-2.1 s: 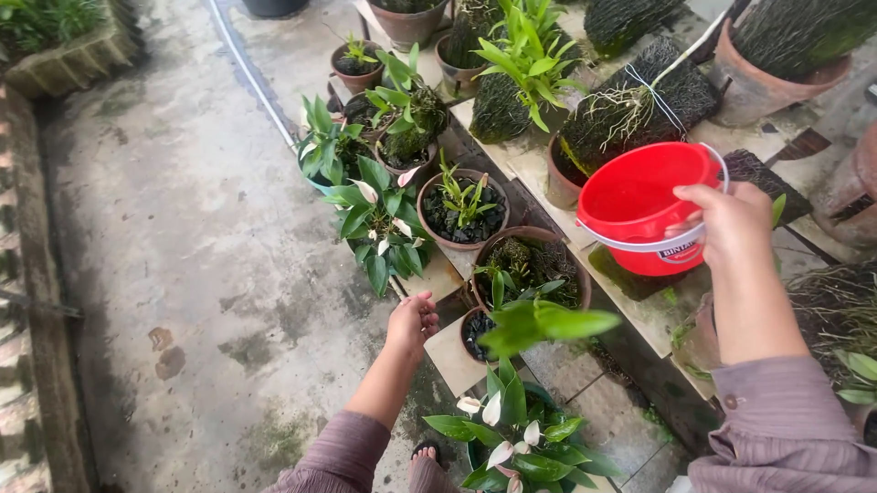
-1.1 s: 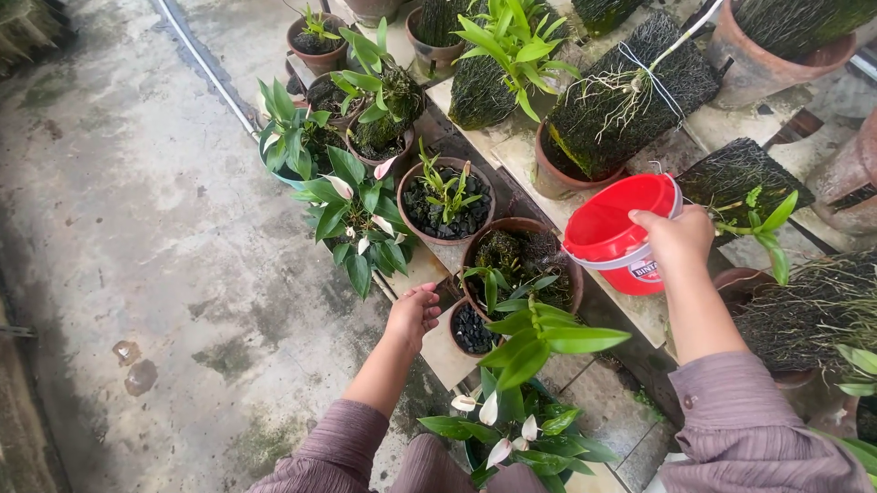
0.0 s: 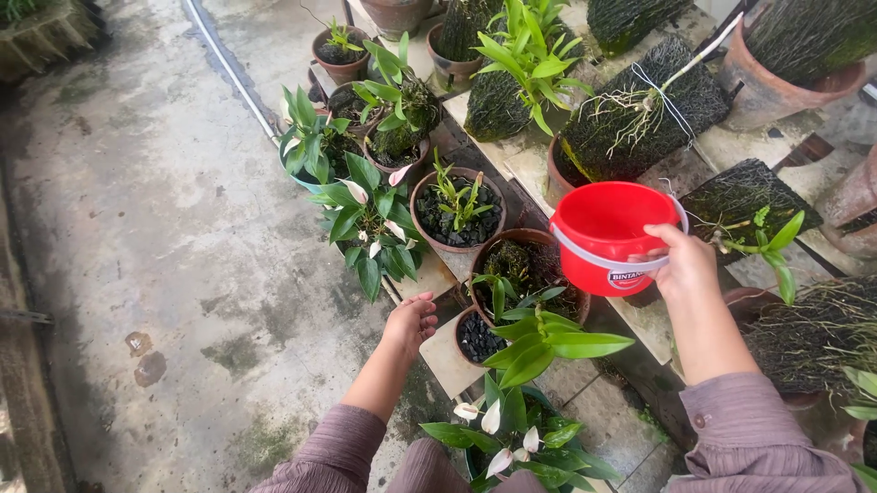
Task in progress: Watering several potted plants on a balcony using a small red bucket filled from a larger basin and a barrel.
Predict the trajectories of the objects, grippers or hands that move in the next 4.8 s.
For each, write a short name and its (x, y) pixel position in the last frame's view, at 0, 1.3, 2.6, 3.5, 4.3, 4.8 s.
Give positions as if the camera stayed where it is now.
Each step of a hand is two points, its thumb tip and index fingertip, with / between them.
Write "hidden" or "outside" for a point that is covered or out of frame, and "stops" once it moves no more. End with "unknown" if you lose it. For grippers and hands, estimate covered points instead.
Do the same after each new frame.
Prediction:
small red bucket: (617, 238) (641, 272) (520, 217) (448, 325) (493, 211) (472, 148)
left hand: (427, 303)/(430, 294) (405, 357)/(404, 346) (307, 425)/(303, 411) (273, 328)/(277, 323) (372, 238)/(374, 239) (382, 203)/(383, 208)
right hand: (652, 227)/(657, 232) (646, 253)/(666, 250) (603, 214)/(592, 191) (469, 333)/(480, 321) (506, 220)/(516, 218) (483, 145)/(497, 145)

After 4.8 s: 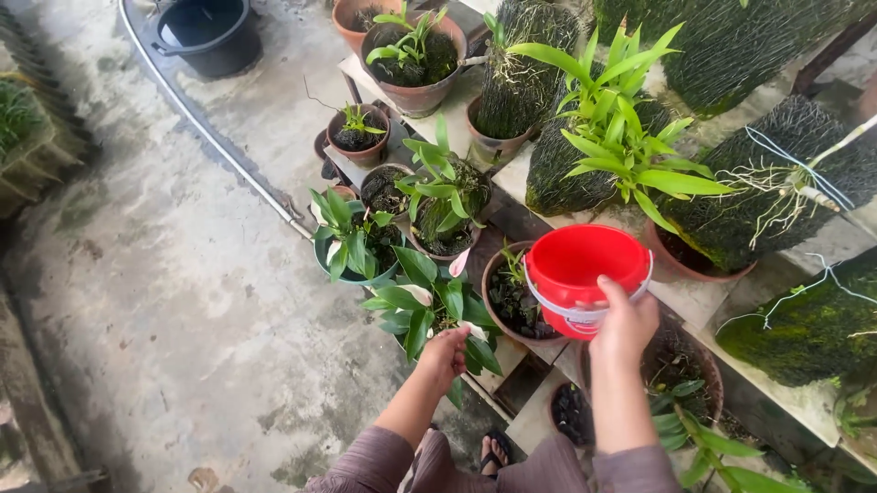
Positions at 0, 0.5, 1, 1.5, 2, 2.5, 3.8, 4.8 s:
small red bucket: (586, 279) (581, 269) (578, 264) (574, 282) (622, 280) (649, 293) (590, 271) (473, 260)
left hand: (463, 329)/(464, 332) (425, 321)/(428, 320) (414, 319)/(418, 314) (415, 327)/(419, 320) (427, 329)/(432, 323) (422, 331)/(427, 324) (398, 348)/(402, 341) (384, 371)/(387, 362)
right hand: (605, 278)/(618, 271) (585, 257)/(606, 254) (570, 251)/(593, 241) (567, 271)/(586, 266) (655, 268)/(661, 267) (644, 268)/(667, 272) (601, 252)/(614, 254) (462, 265)/(480, 255)

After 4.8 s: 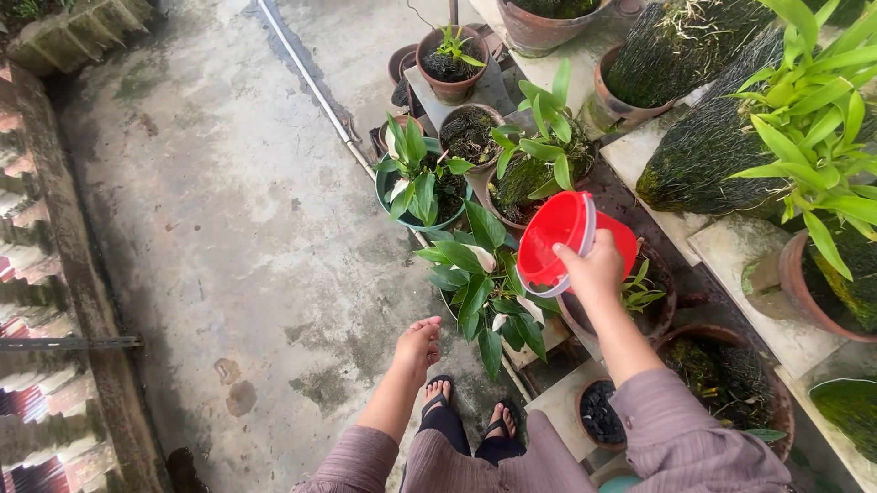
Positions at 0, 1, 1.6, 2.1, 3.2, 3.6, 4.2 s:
small red bucket: (573, 244) (563, 235) (539, 238) (492, 257) (525, 242) (553, 228) (539, 244)
left hand: (436, 327)/(439, 319) (446, 300)/(449, 294) (438, 300)/(442, 293) (417, 301)/(420, 294) (403, 299)/(407, 293) (403, 299)/(405, 293) (401, 273)/(404, 266)
right hand: (559, 246)/(581, 239) (537, 242)/(564, 233) (530, 245)/(551, 237) (482, 269)/(499, 255) (536, 235)/(552, 234) (527, 224)/(550, 221) (506, 240)/(529, 233)

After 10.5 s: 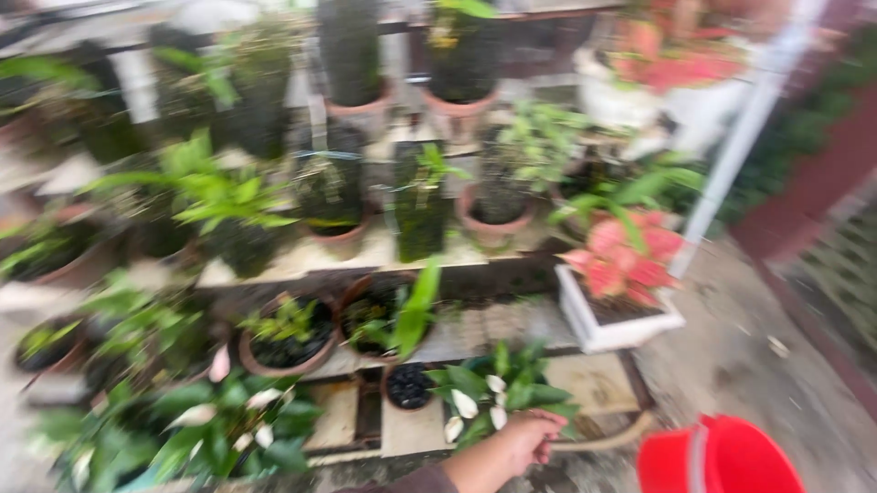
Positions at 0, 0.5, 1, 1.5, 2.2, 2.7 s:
left hand: (555, 429)/(564, 422) (608, 463)/(616, 460) outside outside outside outside

